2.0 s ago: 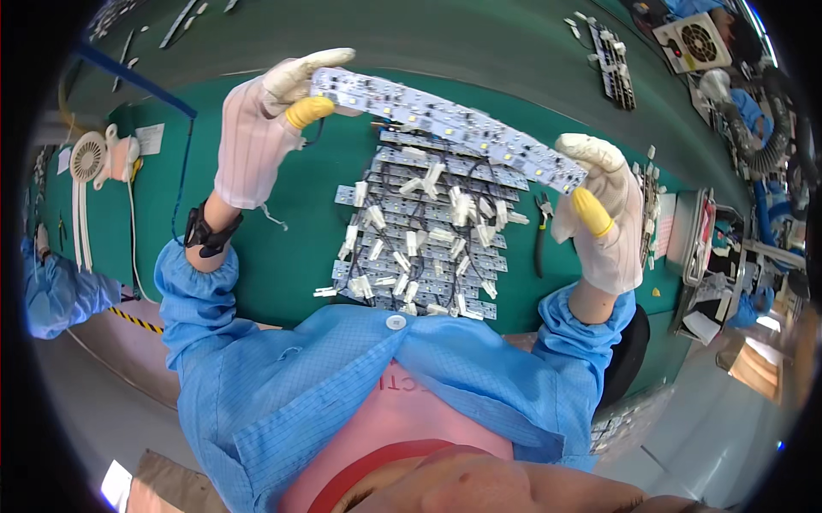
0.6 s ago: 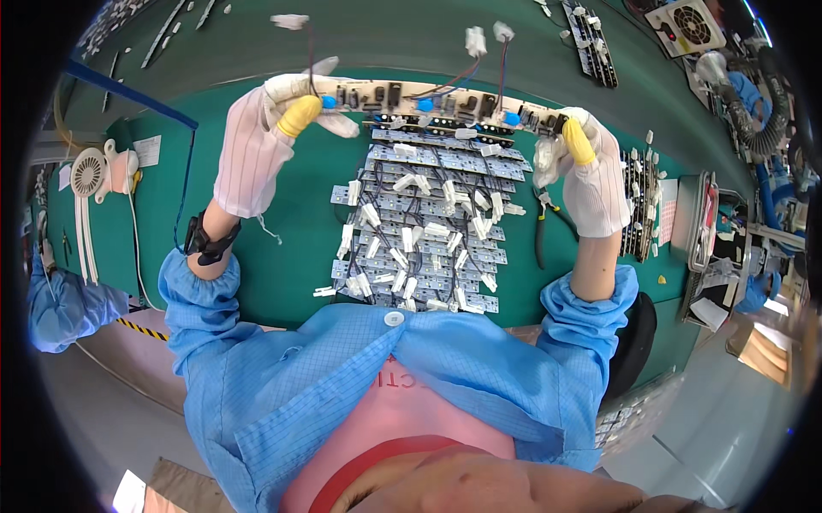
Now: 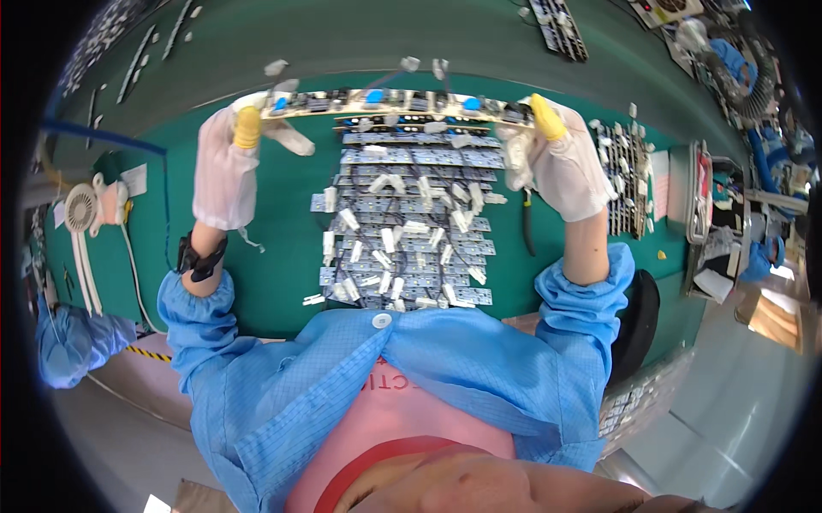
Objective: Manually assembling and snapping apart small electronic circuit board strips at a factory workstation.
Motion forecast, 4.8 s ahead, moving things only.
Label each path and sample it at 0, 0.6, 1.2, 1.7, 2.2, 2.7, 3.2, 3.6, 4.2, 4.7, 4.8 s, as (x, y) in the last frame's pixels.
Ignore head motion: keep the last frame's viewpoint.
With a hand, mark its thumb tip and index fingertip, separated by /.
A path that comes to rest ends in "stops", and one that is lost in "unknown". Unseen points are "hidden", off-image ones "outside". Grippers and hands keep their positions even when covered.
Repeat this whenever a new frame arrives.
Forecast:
LED circuit board strip with wires: (398, 103) (210, 28) stops
LED circuit board strip with wires: hidden (413, 117) (392, 115) (418, 123) (401, 123) (404, 128) (404, 120) (379, 125) (368, 112) (374, 112) (385, 117)
left hand: (254, 123)/(271, 90) (273, 112)/(270, 54) (273, 135)/(321, 97) (308, 182)/(305, 110) (274, 168)/(291, 100) (266, 156)/(276, 89) (257, 139)/(262, 82) (284, 167)/(284, 93) (274, 143)/(283, 89) (280, 119)/(285, 75) (283, 106)/(289, 70)
right hand: (575, 137)/(504, 118) (488, 106)/(481, 85) (497, 121)/(516, 78) (540, 131)/(512, 93) (558, 150)/(520, 102) (554, 163)/(519, 102) (549, 159)/(512, 103) (565, 150)/(514, 93) (539, 136)/(510, 92) (542, 166)/(516, 105) (546, 183)/(505, 109)

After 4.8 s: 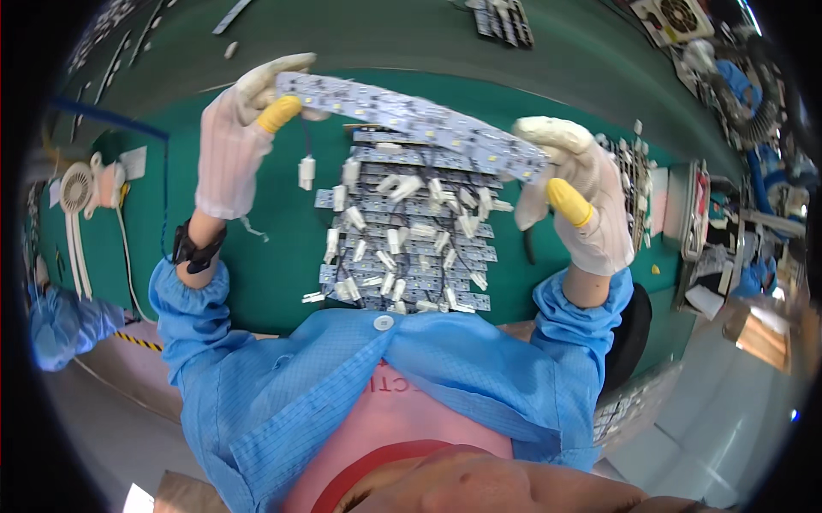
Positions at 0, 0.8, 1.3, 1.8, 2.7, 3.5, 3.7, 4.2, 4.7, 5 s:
LED circuit board strip with wires: (414, 115) (405, 106) (410, 117) (418, 100) outside stops
bunch of circuit board strips: (503, 19) (503, 19) (503, 19) (503, 19) outside (447, 105) (436, 112) stops
LED circuit board strip with wires: hidden hidden hidden hidden hidden hidden (444, 70) (440, 76) (478, 78) (496, 71)
left hand: (301, 94)/(308, 58) (299, 122)/(311, 72) (276, 98)/(295, 70) (270, 105)/(329, 73) (313, 100)/(316, 74) (390, 142)/(404, 122) (366, 100)/(374, 66) (245, 89)/(335, 60) (304, 99)/(350, 72) (353, 157)/(385, 123)
right hand: (564, 196)/(524, 119) (565, 136)/(514, 93) (548, 162)/(514, 138) (561, 116)/(514, 103) (465, 10)/outside (501, 96)/(494, 77) (514, 87)/(508, 72) (525, 128)/(523, 109) (558, 120)/(549, 94) (565, 119)/(557, 91)

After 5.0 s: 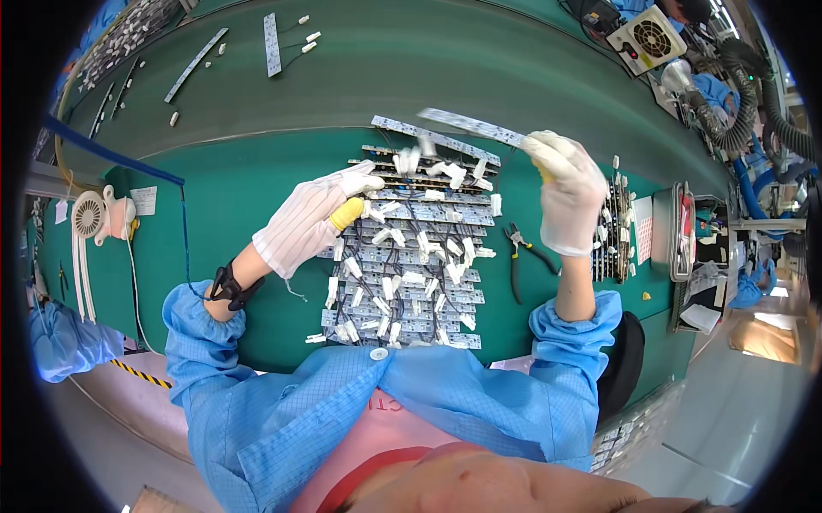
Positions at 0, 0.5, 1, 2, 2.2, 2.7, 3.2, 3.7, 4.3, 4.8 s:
LED circuit board strip with wires: (475, 127) (403, 208) (404, 201) (419, 187) (414, 187) (438, 183) (428, 182) (402, 180) (409, 176) (421, 183)
left hand: (351, 210)/(378, 180) (301, 194)/(365, 150) (342, 203)/(326, 132) (331, 223)/(330, 158) (318, 218)/(320, 154) (296, 164)/(310, 132) (296, 183)/(296, 127) (320, 214)/(324, 141) (310, 199)/(319, 133) (303, 148)/(310, 121)
right hand: (541, 166)/(530, 142) (509, 219)/(513, 206) (515, 187)/(502, 171) (558, 196)/(538, 160) (552, 211)/(532, 164) (552, 228)/(524, 175) (546, 214)/(521, 167) (546, 206)/(518, 160) (540, 202)/(522, 159) (539, 237)/(497, 176)

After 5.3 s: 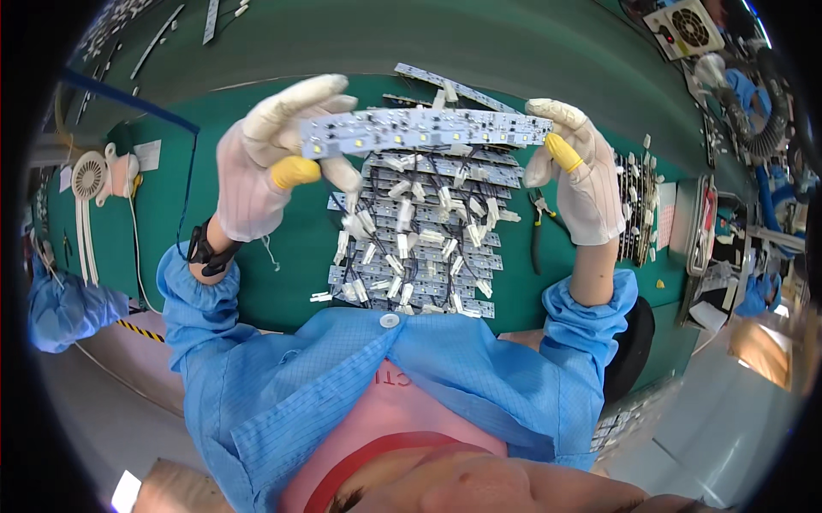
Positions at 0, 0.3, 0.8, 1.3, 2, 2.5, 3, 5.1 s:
LED circuit board strip with wires: (430, 128) (442, 112) (438, 109) outside outside stops
LED circuit board strip with wires: (459, 88) (459, 88) (459, 88) (459, 88) (435, 89) (437, 131) (441, 134) (428, 128)
left hand: (311, 169)/(336, 85) (321, 108)/(331, 88) (308, 102)/(327, 73) (273, 50)/(316, 8) (273, 86)/(385, 100) (348, 153)/(363, 101) (345, 187)/(352, 104) (320, 166)/(330, 90)
right hand: (557, 137)/(528, 112) (580, 139)/(539, 130) (592, 151)/(538, 139) (555, 118)/(536, 87) (552, 132)/(547, 114) (535, 149)/(535, 111) (583, 176)/(555, 115) (600, 183)/(560, 118)

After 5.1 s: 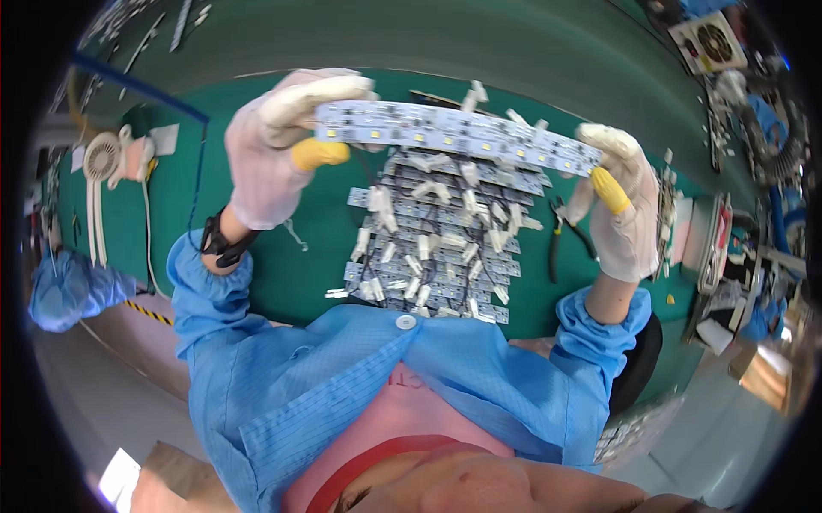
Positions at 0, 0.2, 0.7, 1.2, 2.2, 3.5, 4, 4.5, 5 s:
LED circuit board strip with wires: (460, 131) (455, 134) (453, 117) (458, 119) (453, 111) outside stops
LED circuit board strip with wires: hidden hidden hidden hidden hidden (440, 148) (476, 142) stops
left hand: (345, 162)/(358, 84) (351, 177)/(365, 90) (334, 144)/(357, 76) (341, 78)/(349, 47) (324, 87)/(344, 61) (324, 125)/(407, 98) (378, 184)/(377, 96) (362, 181)/(360, 103) (349, 145)/(357, 79)
right hand: (627, 200)/(587, 127) (610, 195)/(578, 128) (604, 174)/(574, 121) (618, 228)/(563, 136) (609, 162)/(558, 145) (548, 173)/(546, 155) (579, 160)/(575, 128) (606, 165)/(596, 136) (605, 188)/(589, 148)

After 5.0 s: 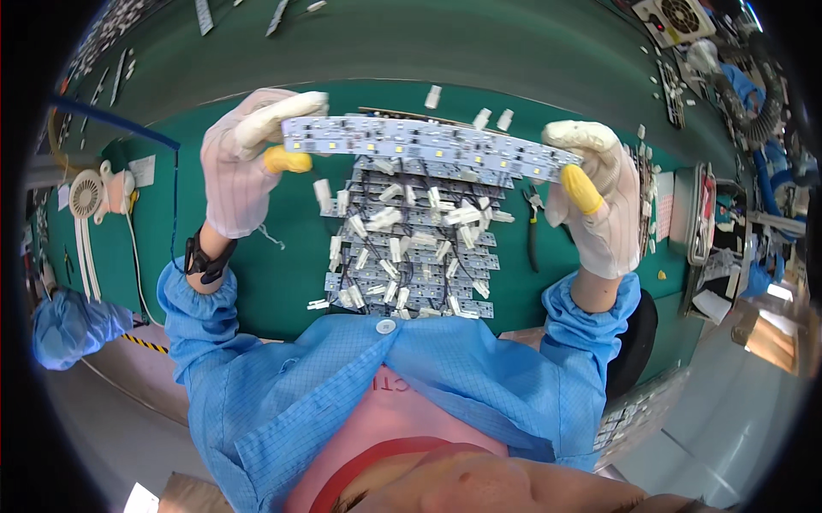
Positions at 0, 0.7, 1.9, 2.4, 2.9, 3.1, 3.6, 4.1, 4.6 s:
LED circuit board strip with wires: (432, 142) (415, 133) (420, 134) (416, 121) (434, 115) (438, 119) (411, 117) (422, 110) outside
left hand: (311, 157)/(316, 92) (308, 125)/(309, 88) (305, 108)/(307, 72) (306, 145)/(310, 87) (304, 147)/(319, 120) (290, 122)/(305, 98) (271, 110)/(300, 95) (286, 118)/(319, 89) (311, 91)/(297, 31)
right hand: (569, 170)/(554, 133) (579, 200)/(541, 134) (570, 203)/(531, 130) (584, 169)/(531, 108) (569, 128)/(533, 110) (581, 176)/(535, 133) (603, 173)/(525, 141) (590, 153)/(524, 121) (595, 155)/(550, 83)

